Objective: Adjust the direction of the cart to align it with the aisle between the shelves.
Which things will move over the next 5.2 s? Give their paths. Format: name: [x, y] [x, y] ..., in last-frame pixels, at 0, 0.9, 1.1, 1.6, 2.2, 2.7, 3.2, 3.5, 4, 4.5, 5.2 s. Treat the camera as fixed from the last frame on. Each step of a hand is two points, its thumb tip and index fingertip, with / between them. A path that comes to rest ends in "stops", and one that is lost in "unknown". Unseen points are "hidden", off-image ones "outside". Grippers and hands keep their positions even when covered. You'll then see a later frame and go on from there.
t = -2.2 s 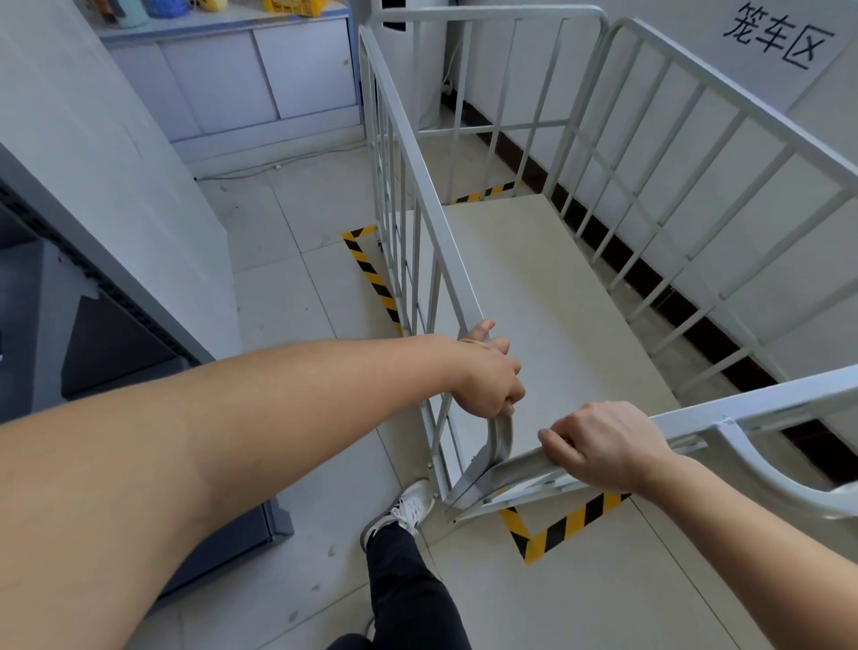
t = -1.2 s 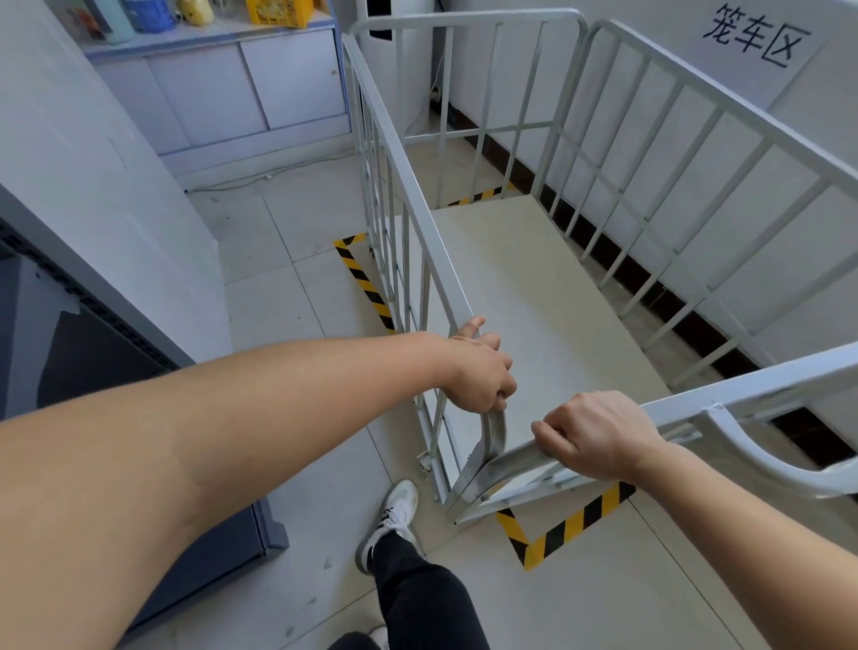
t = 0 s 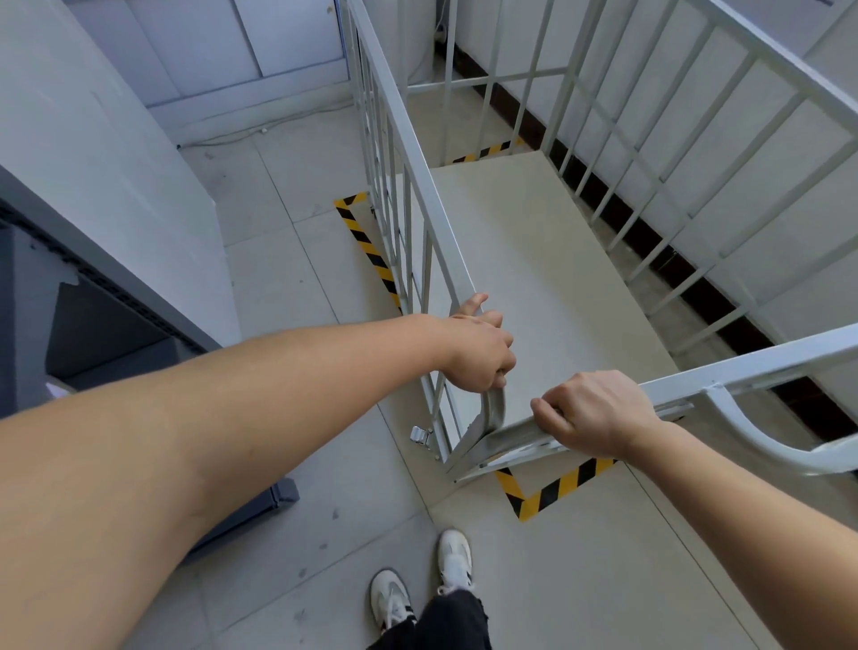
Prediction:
white metal cage cart: [543, 261] [557, 271] [561, 274] [566, 264] [558, 255] [549, 252] [542, 247] [544, 239] [547, 245] [553, 227] [618, 247]
left hand: [506, 371]/[489, 376] [508, 372]/[491, 377] [506, 369]/[490, 376] [509, 381]/[487, 375] [510, 376]/[488, 368] [509, 382]/[488, 375] [511, 382]/[490, 378] [511, 378]/[487, 374] [512, 379]/[485, 375] [510, 377]/[485, 372] [657, 378]/[622, 397]
right hand: [533, 395]/[580, 417] [536, 391]/[581, 415] [535, 389]/[580, 417] [535, 391]/[582, 417] [534, 389]/[578, 412] [540, 400]/[579, 418] [538, 400]/[578, 419] [537, 396]/[574, 415] [541, 395]/[572, 414] [540, 394]/[574, 415] [703, 343]/[707, 356]

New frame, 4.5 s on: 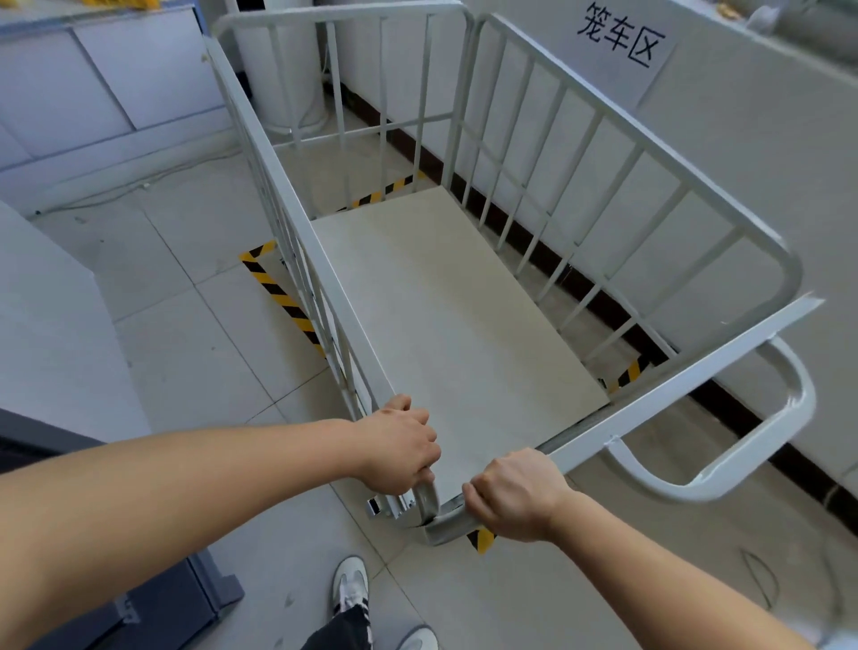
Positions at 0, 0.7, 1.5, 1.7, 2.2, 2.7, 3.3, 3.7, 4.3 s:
white metal cage cart: [453, 311] [513, 321] [558, 333] [565, 341] [567, 346] [573, 350] [603, 373] [661, 348] [715, 320]
left hand: [436, 464]/[412, 459] [564, 436]/[540, 455] [614, 441]/[552, 439] [617, 442]/[560, 447] [613, 441]/[559, 445] [621, 450]/[567, 455] [661, 453]/[645, 424] [721, 458]/[693, 483] [760, 454]/[706, 489]
right hand: [465, 480]/[500, 487] [595, 398]/[601, 403] [646, 412]/[651, 391] [645, 413]/[651, 392] [647, 413]/[652, 393] [656, 419]/[646, 391] [785, 456]/[734, 417] [767, 426]/[752, 432] [775, 433]/[780, 428]

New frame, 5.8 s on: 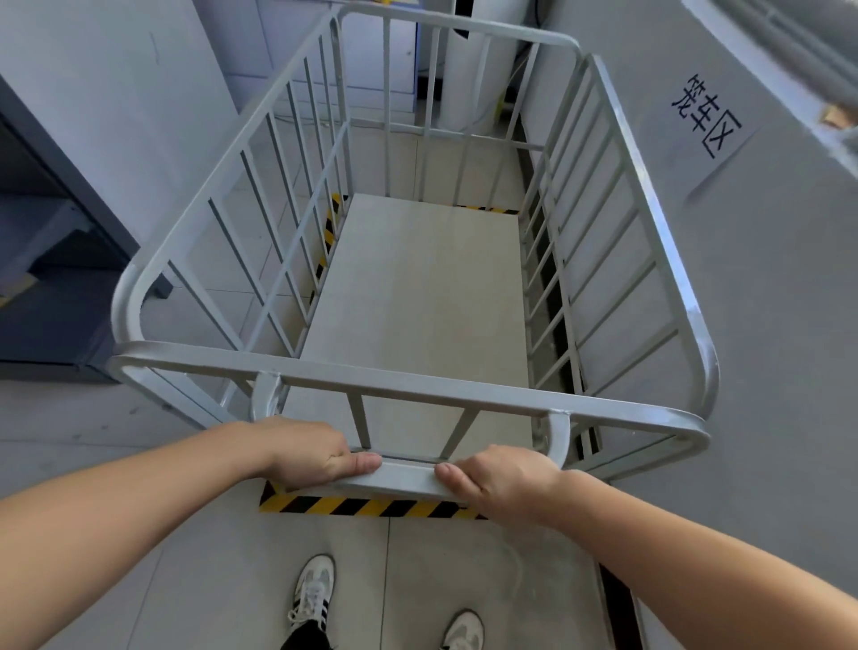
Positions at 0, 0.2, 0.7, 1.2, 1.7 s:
white metal cage cart: [424, 292] [448, 288] [487, 279] [498, 281] [489, 276]
left hand: [384, 465]/[323, 478] [432, 450]/[371, 469] [480, 438]/[417, 457] [479, 437]/[416, 455] [480, 417]/[444, 422]
right hand: [433, 466]/[465, 492] [479, 450]/[502, 475] [522, 436]/[541, 459] [517, 436]/[527, 454] [522, 428]/[549, 434]

